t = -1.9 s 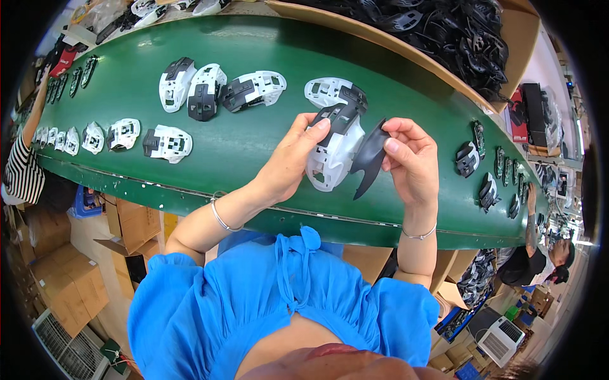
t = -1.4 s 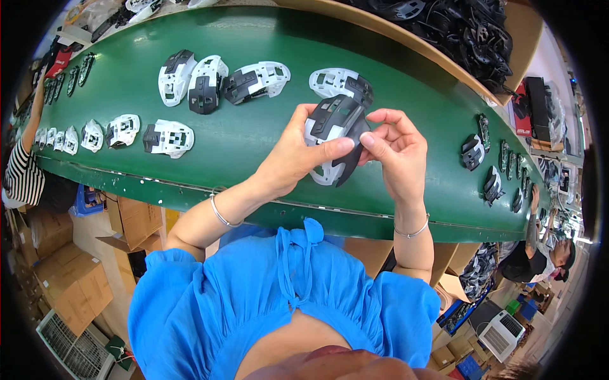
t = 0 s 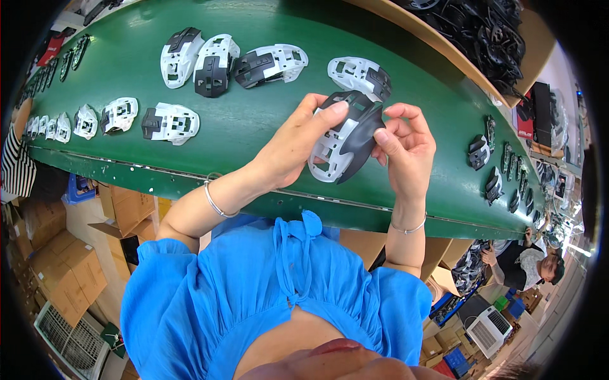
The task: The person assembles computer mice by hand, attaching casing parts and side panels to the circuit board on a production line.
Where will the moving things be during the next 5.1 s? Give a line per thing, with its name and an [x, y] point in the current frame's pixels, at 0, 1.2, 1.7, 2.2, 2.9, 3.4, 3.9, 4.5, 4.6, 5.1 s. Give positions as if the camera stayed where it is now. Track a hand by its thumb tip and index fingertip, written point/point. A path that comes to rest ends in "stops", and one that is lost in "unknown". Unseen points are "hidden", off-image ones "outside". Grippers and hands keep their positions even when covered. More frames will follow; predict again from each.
white and black mouse shell: [341, 136] [326, 118] [318, 92] [315, 127] [315, 106] [316, 124] [272, 118] [285, 83] [270, 89] [262, 126]
black mouse side panel: [362, 144] [348, 133] [337, 111] [335, 149] [330, 126] [312, 133] [292, 142] [298, 104] [284, 107] [277, 145]
left hand: [338, 104]/[342, 108] [331, 148]/[309, 81] [318, 140]/[307, 70] [295, 177]/[291, 99] [291, 148]/[287, 89] [303, 104]/[304, 102] [250, 68]/[286, 98] [246, 105]/[252, 71] [265, 150]/[246, 78] [249, 175]/[235, 102]
right hand: [377, 132]/[387, 114] [368, 73]/[342, 93] [356, 73]/[335, 75] [347, 143]/[333, 110] [358, 109]/[332, 96] [368, 76]/[338, 98] [310, 110]/[296, 110] [328, 78]/[304, 74] [316, 85]/[295, 83] [289, 138]/[279, 115]

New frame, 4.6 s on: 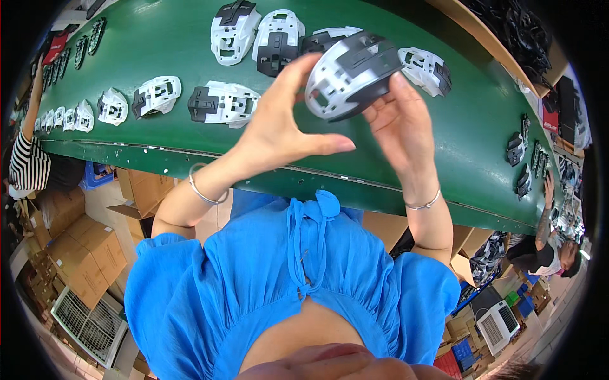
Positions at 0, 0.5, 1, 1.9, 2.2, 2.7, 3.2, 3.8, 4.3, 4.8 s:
white and black mouse shell: [352, 74] [341, 112] [341, 106] [323, 119] [320, 118] [296, 103] [286, 79] [308, 76] [294, 83] [240, 108]
black mouse side panel: [366, 95] [358, 134] [362, 129] [355, 139] [349, 137] hidden hidden [285, 100] hidden hidden
black mouse side panel: hidden hidden hidden hidden hidden hidden hidden [486, 13] [469, 124] [481, 90]
left hand: [345, 138]/[323, 59] [321, 162]/[315, 84] [330, 157]/[326, 84] [325, 154]/[298, 80] [321, 151]/[306, 88] [259, 75]/[327, 83] [280, 61]/[314, 55] [288, 32]/[329, 58] [293, 51]/[324, 77] [220, 82]/[282, 87]
right hand: [399, 77]/[377, 71] [373, 128]/[358, 102] [374, 122]/[363, 97] [371, 137]/[347, 108] [357, 148]/[337, 118] [321, 143]/[323, 133] outside [491, 1]/outside [482, 121]/[475, 119] [469, 90]/[480, 90]

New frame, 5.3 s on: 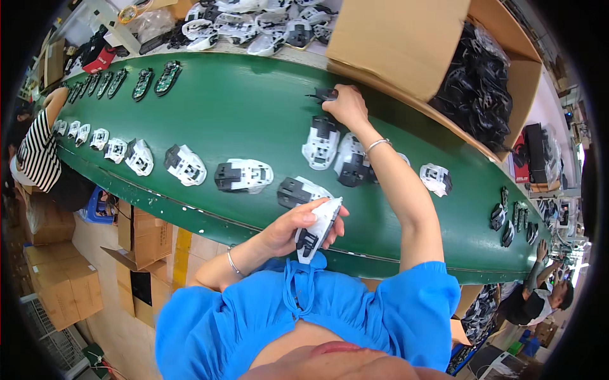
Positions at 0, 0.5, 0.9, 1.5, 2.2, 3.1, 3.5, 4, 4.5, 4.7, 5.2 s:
white and black mouse shell: [318, 228] [279, 221] [292, 199] [337, 197] [328, 179] [331, 200] [333, 181] [341, 177] [344, 176] [348, 173] [346, 178]
black mouse side panel: [328, 94] [229, 71] [340, 176] [381, 186] [391, 182] [344, 200] [341, 184] [352, 182] [347, 177] [356, 177] [348, 179]
black mouse side panel: [318, 96] [195, 97] stops
black mouse side panel: [325, 94] [201, 70] stops
left hand: [314, 216]/[345, 213] [267, 207]/[307, 201] [277, 180]/[318, 170] [337, 170]/[360, 174] [325, 161]/[338, 164] [332, 160]/[351, 172] [347, 193]/[339, 162] [342, 173]/[339, 154] [347, 188]/[349, 162] [353, 189]/[349, 152] [351, 185]/[343, 159]
right hand: [327, 107]/[335, 95] [226, 88]/[226, 67] [340, 183]/[336, 153] [400, 202]/[390, 178] [396, 197]/[394, 188] [348, 182]/[339, 169] [353, 164]/[363, 154] [357, 184]/[369, 192] [352, 180]/[364, 190] [365, 167]/[363, 166] [357, 163]/[370, 182]

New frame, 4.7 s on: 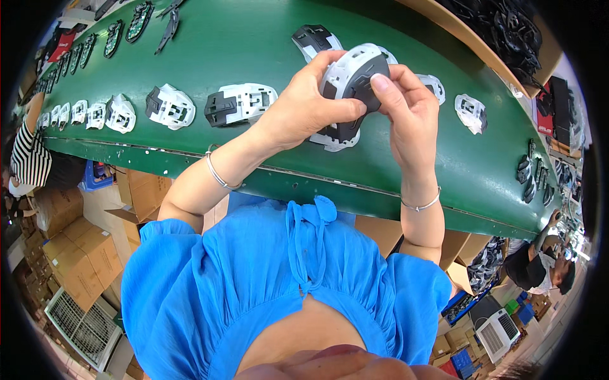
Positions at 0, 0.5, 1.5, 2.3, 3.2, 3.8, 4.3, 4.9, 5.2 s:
white and black mouse shell: [352, 87] [350, 94] [342, 90] [340, 105] [316, 87] [303, 85] [310, 100] [301, 96] [289, 85]
black mouse side panel: [363, 93] [353, 96] [369, 112] [360, 121] [335, 101] [318, 97] [326, 115] [319, 109] [307, 94]
left hand: [359, 109]/[354, 63] [356, 103]/[346, 73] [332, 129]/[316, 47] [335, 146]/[328, 72] [316, 128]/[298, 63] [295, 129]/[293, 60] [310, 143]/[298, 70] [306, 141]/[286, 67] [295, 127]/[272, 59]
right hand: [374, 80]/[372, 79] [363, 74]/[382, 100] [346, 111]/[363, 102] [351, 106]/[374, 114] [357, 92]/[356, 101] [327, 89]/[335, 93] [337, 86]/[322, 88] [346, 69]/[314, 90] [316, 79]/[325, 91]

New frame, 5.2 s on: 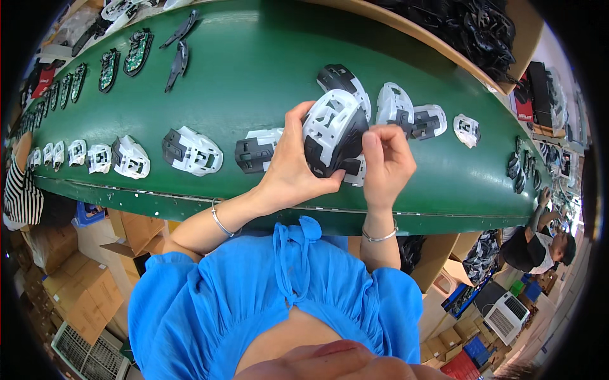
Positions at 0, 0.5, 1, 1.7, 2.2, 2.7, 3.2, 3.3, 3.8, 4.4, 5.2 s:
white and black mouse shell: [332, 131] [331, 128] [324, 130] [308, 116] [310, 129] [312, 121] [296, 122] [293, 122] [370, 134] [463, 179] [463, 179]
black mouse side panel: [350, 140] [348, 136] [336, 137] [325, 123] [331, 140] [328, 135] [323, 122] [319, 123] hidden hidden hidden
white and black mouse shell: [261, 151] [261, 151] [261, 151] [261, 151] [261, 151] [261, 151] [261, 151] [261, 151] [261, 151] [281, 130] [316, 49]
white and black mouse shell: [343, 84] [343, 84] [343, 84] [343, 84] [343, 84] [343, 84] [343, 84] [343, 84] [343, 84] [343, 84] [348, 99]
white and black mouse shell: [466, 130] [466, 130] [466, 130] [466, 130] [466, 130] [466, 130] [466, 130] [466, 130] [466, 130] [466, 130] [437, 149]
left hand: [339, 171]/[313, 104] [337, 175]/[311, 104] [322, 142]/[319, 111] [307, 150]/[298, 99] [316, 170]/[286, 100] [310, 166]/[293, 95] [291, 112]/[283, 95] [295, 116]/[280, 100] [328, 158]/[309, 96] [282, 152]/[299, 118] [328, 90]/[339, 84]
right hand: [364, 129]/[367, 138] [346, 134]/[362, 146] [343, 120]/[355, 148] [321, 124]/[333, 139] [354, 105]/[323, 122] [350, 103]/[325, 120] [345, 83]/[300, 93] [343, 86]/[296, 100] [412, 113]/[384, 114] [483, 165]/[493, 158] [447, 170]/[443, 134]

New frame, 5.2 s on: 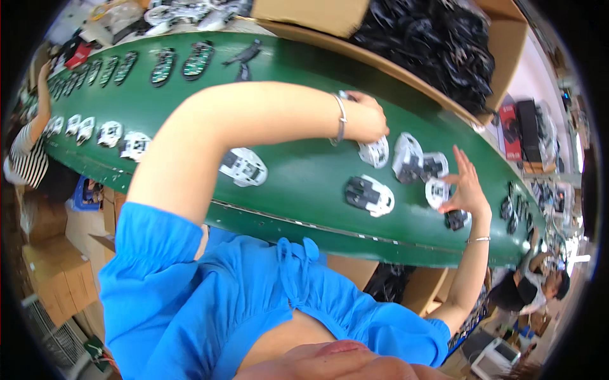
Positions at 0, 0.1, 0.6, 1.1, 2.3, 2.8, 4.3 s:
white and black mouse shell: [348, 99] [342, 98] [259, 76] [164, 38] hidden hidden hidden
white and black mouse shell: [371, 144] [369, 149] [305, 58] outside hidden hidden hidden
white and black mouse shell: [438, 193] [433, 199] [437, 184] [170, 116] hidden hidden hidden
white and black mouse shell: [434, 166] [434, 166] [443, 166] [177, 80] hidden hidden hidden
left hand: [357, 135]/[365, 132] [358, 138]/[374, 135] [282, 76]/[316, 37] [170, 13]/outside [234, 22]/[239, 18] [232, 12]/[231, 10] outside
right hand: [445, 210]/[444, 179] [440, 214]/[437, 185] [442, 197]/[443, 181] [253, 132]/[255, 95] outside [252, 22]/[256, 23] outside

